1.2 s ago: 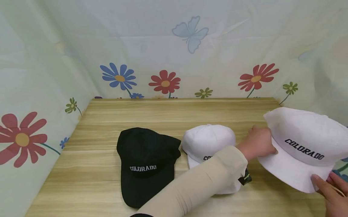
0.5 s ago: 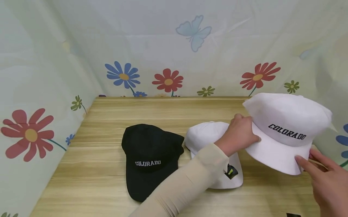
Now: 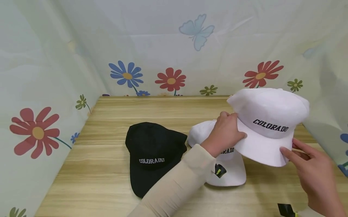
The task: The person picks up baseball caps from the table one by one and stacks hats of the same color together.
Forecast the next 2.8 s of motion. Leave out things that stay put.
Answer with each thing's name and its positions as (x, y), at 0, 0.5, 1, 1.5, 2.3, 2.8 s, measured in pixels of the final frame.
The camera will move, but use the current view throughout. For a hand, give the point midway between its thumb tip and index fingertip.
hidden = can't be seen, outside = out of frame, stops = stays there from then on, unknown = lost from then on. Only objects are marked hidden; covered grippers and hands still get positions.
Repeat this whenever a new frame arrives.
white Colorado baseball cap: (270, 124) (245, 122) (230, 125) (227, 132) (221, 148) hidden
left hand: (242, 128) (222, 127) (211, 130) (207, 138) (203, 154) unknown
right hand: (286, 143) (262, 139) (249, 138) (245, 143) (238, 159) unknown

